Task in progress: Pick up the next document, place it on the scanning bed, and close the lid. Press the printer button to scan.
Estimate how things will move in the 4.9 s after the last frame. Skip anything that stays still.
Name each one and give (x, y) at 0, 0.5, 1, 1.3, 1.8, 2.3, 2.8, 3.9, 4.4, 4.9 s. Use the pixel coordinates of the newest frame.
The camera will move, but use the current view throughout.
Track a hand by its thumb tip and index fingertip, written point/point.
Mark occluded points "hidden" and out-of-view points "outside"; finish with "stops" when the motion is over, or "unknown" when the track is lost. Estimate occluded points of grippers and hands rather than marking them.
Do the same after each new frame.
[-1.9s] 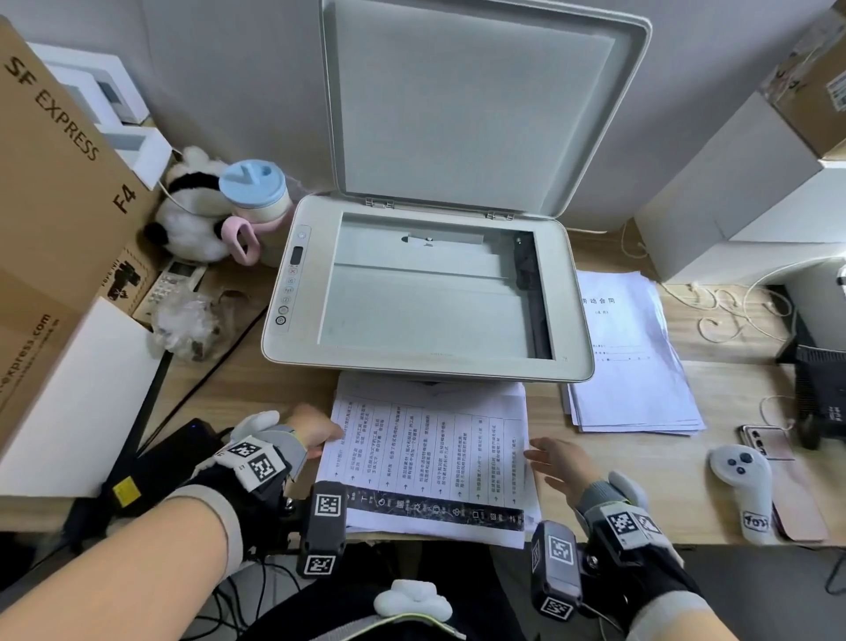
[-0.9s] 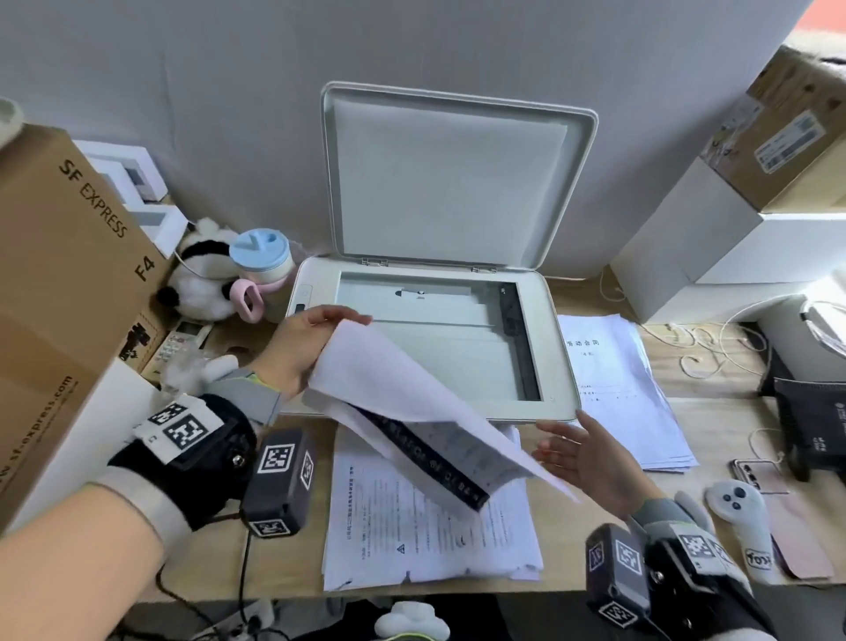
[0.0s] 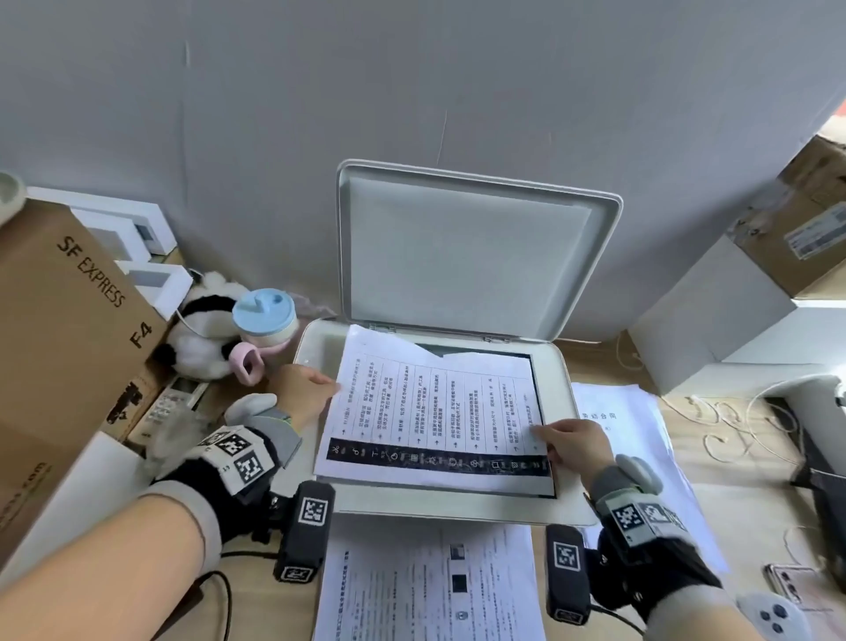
white HP scanner lid: (471, 251) (471, 251) (468, 251) (475, 302) (450, 411) stops
left hand: (339, 385)/(335, 388) (340, 393)/(332, 393) (344, 236)/(335, 199) (299, 261)/(310, 274) (300, 379)/(302, 390) (295, 412)/(288, 426) (289, 410)/(291, 418) (270, 409)/(273, 432) stops
right hand: (532, 428)/(536, 439) (531, 427)/(550, 442) (571, 409)/(565, 430) (625, 401)/(586, 414) (589, 448)/(582, 457) (590, 470)/(580, 472) (592, 470)/(586, 473) (595, 475)/(574, 488) stops

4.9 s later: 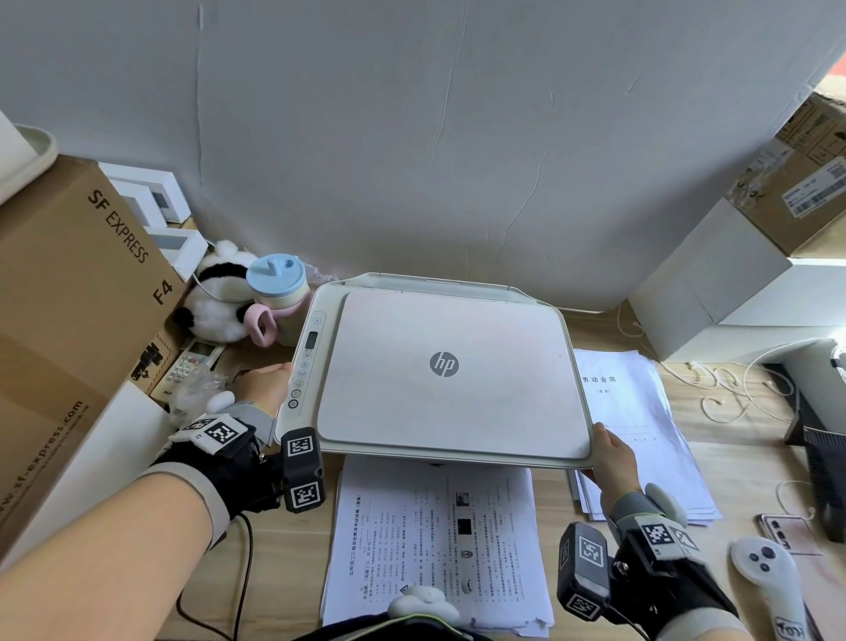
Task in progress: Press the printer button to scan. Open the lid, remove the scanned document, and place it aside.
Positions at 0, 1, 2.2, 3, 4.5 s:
white HP scanner lid: (452, 371) (453, 371) (473, 213) stops
printed sheet with black banner: (443, 373) (443, 373) (443, 373) (446, 365) (640, 428)
left hand: (285, 366)/(293, 384) (302, 364)/(322, 365) (351, 190)/(357, 182) (358, 378)/(351, 354) (363, 357)/(377, 353)
right hand: (594, 427)/(576, 442) (593, 427)/(579, 441) (611, 408)/(588, 407) (572, 396)/(558, 413) (648, 491)/(656, 505)

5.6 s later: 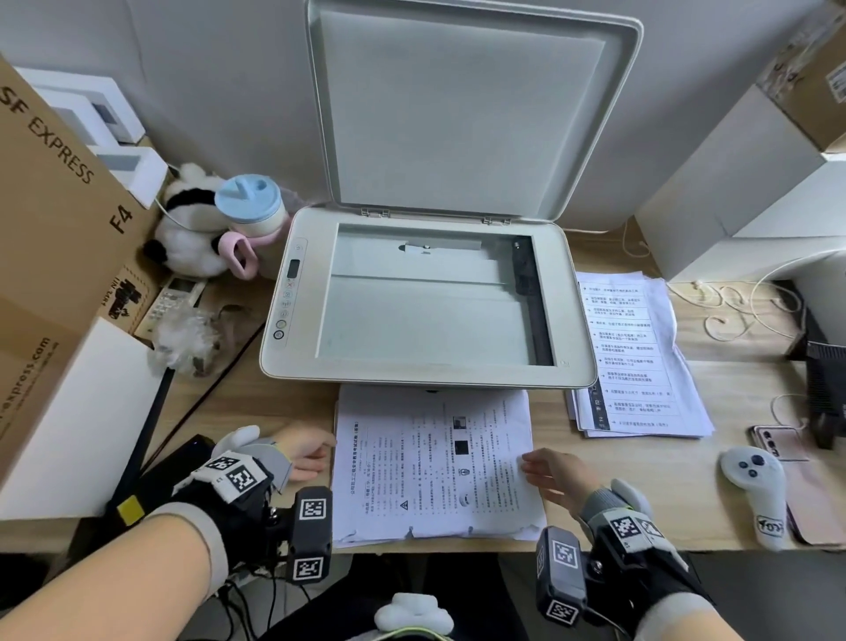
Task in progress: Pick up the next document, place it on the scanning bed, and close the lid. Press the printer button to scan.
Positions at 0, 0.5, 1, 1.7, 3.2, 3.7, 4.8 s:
white HP scanner lid: (465, 111) (465, 111) (465, 111) (465, 111) (462, 112) (468, 219) (446, 298)
printed sheet with warning triangle and icons: (435, 459) (435, 459) (428, 482) (452, 347) (436, 294) (436, 294) hidden
left hand: (335, 449)/(331, 451) (353, 447)/(337, 446) (336, 470)/(343, 457) (350, 279)/(356, 275) (327, 116)/(304, 66) (293, 167)/(305, 175) (291, 303)/(287, 309)
right hand: (529, 458)/(519, 462) (519, 461)/(508, 466) (536, 453)/(528, 454) (564, 397)/(559, 403) (572, 286)/(570, 297) (629, 252)/(586, 265) (588, 324)/(572, 331)

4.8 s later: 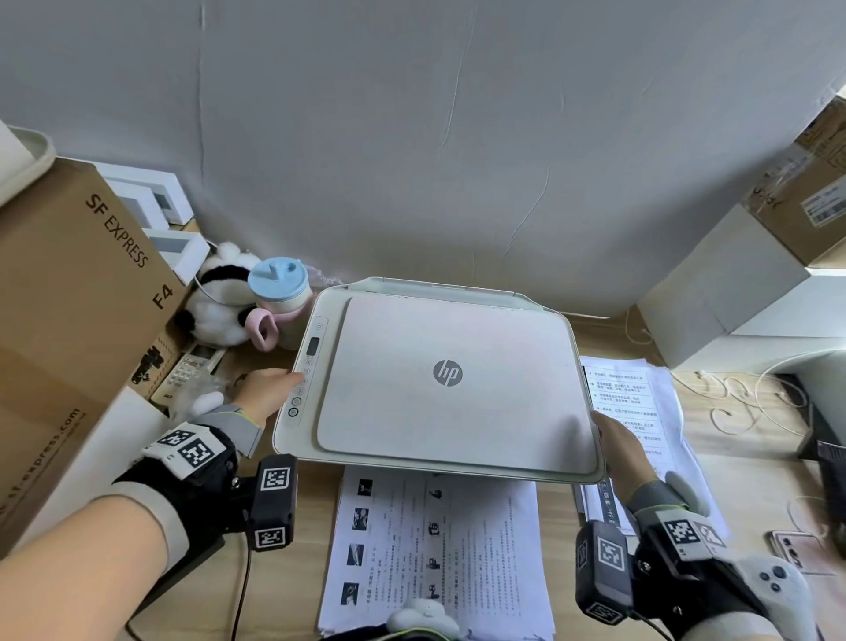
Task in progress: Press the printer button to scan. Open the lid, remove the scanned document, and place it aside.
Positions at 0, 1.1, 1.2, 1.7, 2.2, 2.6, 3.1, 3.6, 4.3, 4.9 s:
white HP scanner lid: (456, 382) (456, 382) (456, 382) (456, 382) (456, 382) (456, 382) (456, 382) (456, 382) (456, 380) (480, 264)
left hand: (306, 379)/(303, 385) (291, 366)/(292, 391) (290, 366)/(289, 391) (290, 366)/(288, 393) (290, 365)/(287, 393) (290, 365)/(287, 394) (289, 367)/(285, 395) (287, 368)/(286, 395) (316, 370)/(326, 377) (322, 228)/(343, 226)
right hand: (594, 415)/(579, 422) (602, 445)/(601, 457) (600, 442)/(592, 457) (598, 437)/(583, 451) (598, 437)/(581, 451) (598, 436)/(581, 452) (598, 437)/(582, 453) (598, 435)/(581, 447) (601, 439)/(583, 449) (615, 431)/(594, 425)

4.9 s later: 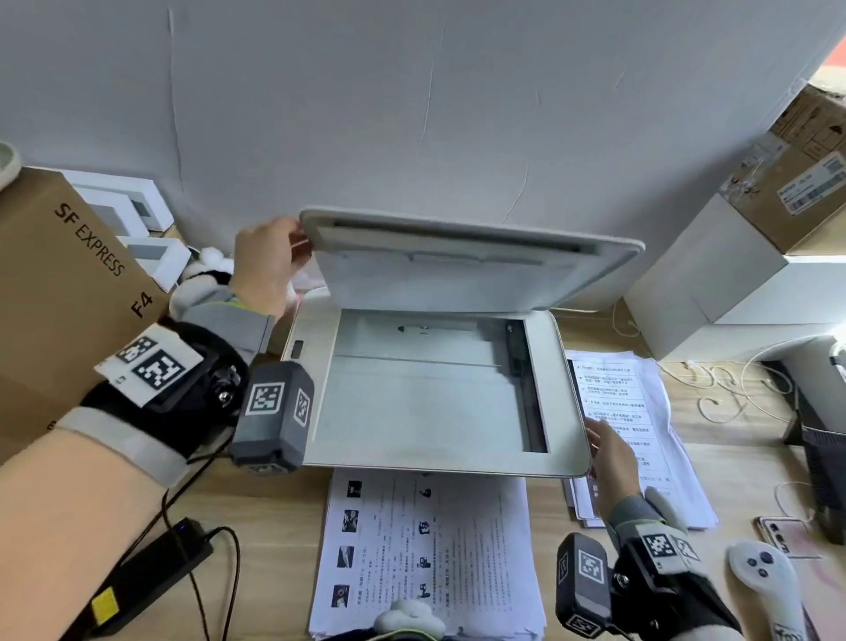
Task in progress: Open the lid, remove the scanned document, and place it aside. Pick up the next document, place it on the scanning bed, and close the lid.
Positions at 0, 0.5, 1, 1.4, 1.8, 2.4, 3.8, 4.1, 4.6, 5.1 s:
white HP scanner lid: (460, 262) (458, 219) stops
printed sheet with warning triangle and icons: (436, 283) (436, 283) (436, 283) (431, 359) (441, 384) (659, 396) (626, 444) stops
left hand: (299, 231)/(318, 228) (323, 189)/(338, 175) (319, 297)/(323, 301) (339, 370)/(348, 369) (326, 397)/(341, 386) (402, 359)/(416, 353) (323, 508)/(326, 511) (325, 524)/(325, 525) (324, 538)/(319, 539) (334, 542)/(311, 529)
right hand: (600, 424)/(580, 419) (587, 402)/(573, 386) (595, 395)/(580, 381) (546, 394)/(538, 393) (561, 377)/(545, 393) (659, 501)/(665, 490) (543, 538)/(533, 537) (534, 540)/(523, 544) (539, 544)/(528, 539) (531, 547)/(530, 535)

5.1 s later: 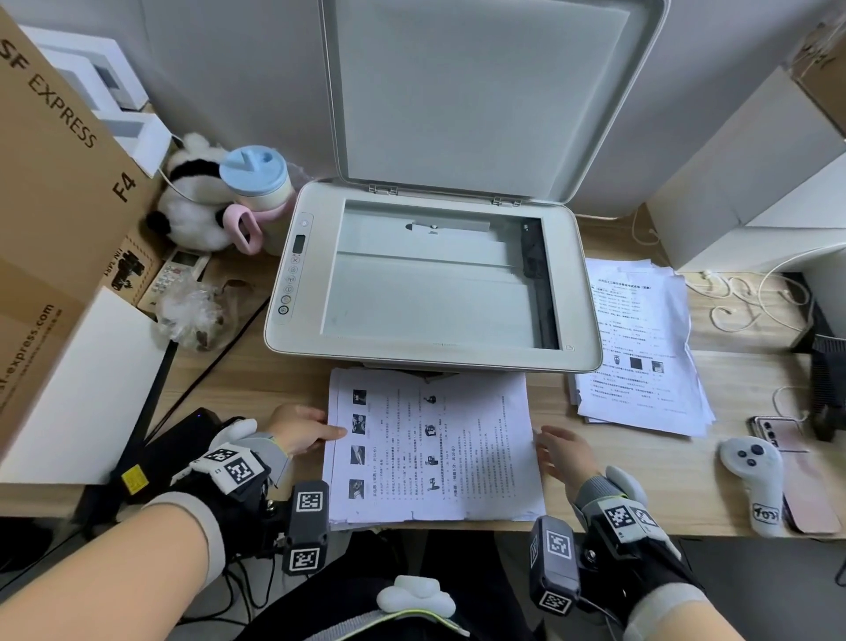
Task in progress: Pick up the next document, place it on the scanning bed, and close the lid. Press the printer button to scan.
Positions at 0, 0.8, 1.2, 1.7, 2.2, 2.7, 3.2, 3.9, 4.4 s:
white HP scanner lid: (484, 90) (484, 90) (484, 90) (484, 90) (484, 90) (484, 90) (484, 90) (483, 188) (453, 273)
printed sheet with four dark photos: (432, 445) (470, 481) (492, 459) (481, 304) (458, 265) (450, 267) (445, 267) (445, 269) hidden
printed sheet with pen-marked table: hidden (369, 451) (418, 460) (420, 447) stops
left hand: (346, 431)/(323, 421) (330, 436)/(330, 420) (354, 444)/(378, 426) (373, 310)/(390, 298) (347, 255)/(347, 274) (337, 297)/(326, 297) (340, 196)/(326, 185) (298, 131)/(311, 137) (295, 234)/(303, 236)
right hand: (534, 438)/(533, 429) (573, 446)/(570, 442) (599, 414)/(594, 404) (591, 309)/(584, 294) (560, 285)/(551, 276) (539, 266)/(549, 274) (542, 261)/(559, 276) (641, 234)/(594, 248) (596, 293)/(582, 297)

